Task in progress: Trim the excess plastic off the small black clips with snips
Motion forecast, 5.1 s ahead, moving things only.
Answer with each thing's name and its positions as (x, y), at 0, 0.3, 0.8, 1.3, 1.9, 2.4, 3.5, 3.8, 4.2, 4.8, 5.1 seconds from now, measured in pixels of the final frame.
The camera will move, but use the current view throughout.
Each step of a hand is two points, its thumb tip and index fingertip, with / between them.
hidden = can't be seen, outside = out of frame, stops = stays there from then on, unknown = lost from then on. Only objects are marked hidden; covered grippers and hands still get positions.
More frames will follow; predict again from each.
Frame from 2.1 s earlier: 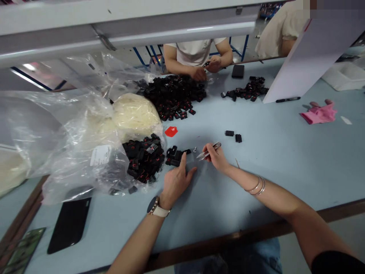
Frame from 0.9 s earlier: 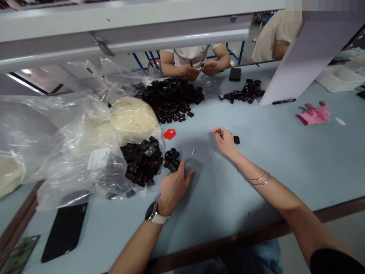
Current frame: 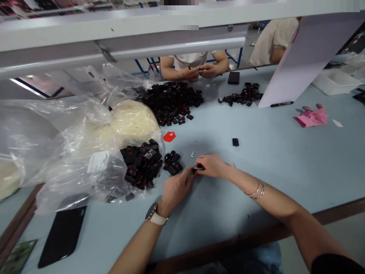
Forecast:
metal snips with black handles: (199, 167) (202, 162) (198, 162) (208, 152) (205, 156) (200, 162) (205, 153) (201, 157) (201, 162) (199, 167) (199, 167)
right hand: (196, 172)/(195, 169) (193, 173)/(193, 162) (192, 165)/(189, 158) (203, 155)/(202, 155) (202, 159)/(200, 158) (193, 167)/(193, 169) (201, 156)/(204, 160) (199, 159)/(203, 164) (196, 166)/(197, 167) (195, 168)/(194, 170) (196, 169)/(195, 171)

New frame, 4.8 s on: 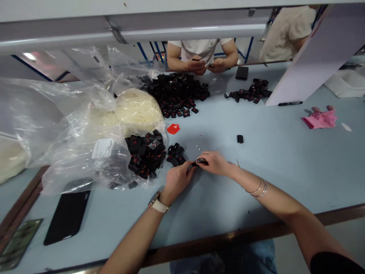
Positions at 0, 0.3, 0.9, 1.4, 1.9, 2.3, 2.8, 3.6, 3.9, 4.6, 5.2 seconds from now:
metal snips with black handles: (201, 161) (201, 162) (205, 156) (207, 157) (210, 157) (209, 158) (209, 159) (209, 159) (205, 161) (206, 159) (208, 158)
right hand: (198, 163)/(196, 164) (198, 164)/(197, 166) (200, 159)/(198, 160) (207, 145)/(203, 158) (204, 155)/(203, 162) (203, 154)/(202, 162) (202, 156)/(200, 163) (202, 156)/(200, 163) (197, 160)/(198, 165) (199, 158)/(199, 165) (201, 156)/(200, 163)

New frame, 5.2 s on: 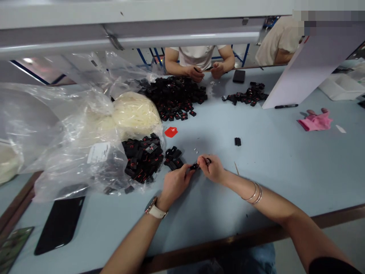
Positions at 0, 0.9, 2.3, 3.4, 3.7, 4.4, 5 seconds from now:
metal snips with black handles: (206, 161) (205, 160) (203, 159) (213, 152) (216, 152) (213, 147) (240, 136)
left hand: (191, 171)/(189, 168) (191, 171)/(189, 167) (192, 170)/(190, 167) (191, 171)/(190, 168) (192, 172)/(189, 166) (179, 165)/(185, 158) (185, 167)/(190, 161)
right hand: (199, 159)/(198, 166) (197, 159)/(197, 165) (195, 158)/(197, 164) (214, 140)/(210, 153) (211, 141)/(212, 153) (204, 144)/(209, 155) (239, 144)/(236, 139)

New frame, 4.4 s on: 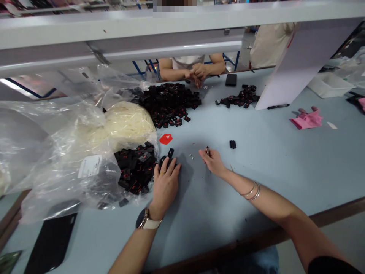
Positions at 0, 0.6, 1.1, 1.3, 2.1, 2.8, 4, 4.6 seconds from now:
metal snips with black handles: (208, 151) (235, 139) (201, 160) (200, 164) (196, 157) (194, 155) (202, 157) (195, 163)
small black plastic clip: (233, 145) (233, 145) (196, 169) (194, 176) (195, 177) (195, 177) (189, 169) (187, 170)
left hand: (175, 173)/(182, 165) (182, 174)/(186, 167) (190, 179)/(190, 170) (191, 180)/(192, 177) (193, 180)/(194, 178) (193, 180)/(194, 178) (184, 174)/(186, 171) (185, 174)/(187, 172)
right hand: (199, 150)/(205, 160) (234, 146)/(231, 142) (198, 170)/(197, 168) (199, 177)/(196, 175) (195, 158)/(193, 158) (193, 156)/(191, 156) (198, 159)/(193, 159) (187, 167)/(189, 170)

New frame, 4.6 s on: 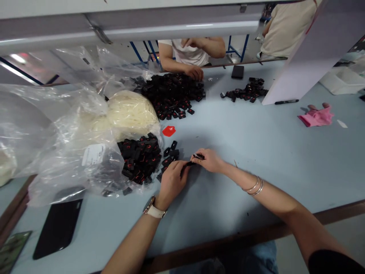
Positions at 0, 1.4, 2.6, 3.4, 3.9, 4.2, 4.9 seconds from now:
metal snips with black handles: (198, 156) (201, 159) (198, 163) (196, 168) (200, 162) stops
right hand: (190, 159)/(192, 163) (198, 160)/(190, 160) (197, 164)/(190, 162) (195, 166)/(188, 164) (197, 162)/(192, 162) stops

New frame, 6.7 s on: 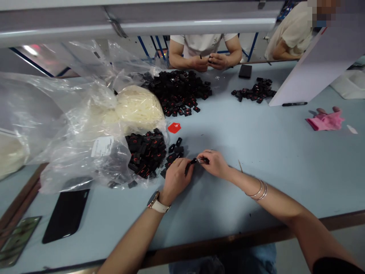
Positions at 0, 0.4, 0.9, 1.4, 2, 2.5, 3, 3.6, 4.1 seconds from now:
metal snips with black handles: (203, 160) (198, 168) (217, 152) (210, 157) (207, 158) (203, 157) (210, 154) (208, 154) (205, 153)
right hand: (200, 161)/(196, 161) (198, 165)/(195, 164) (208, 149)/(200, 151) (203, 151)/(201, 161) (199, 154)/(200, 163) (193, 154)/(198, 163) (201, 149)/(203, 158) (199, 151)/(202, 160) (196, 150)/(200, 158)

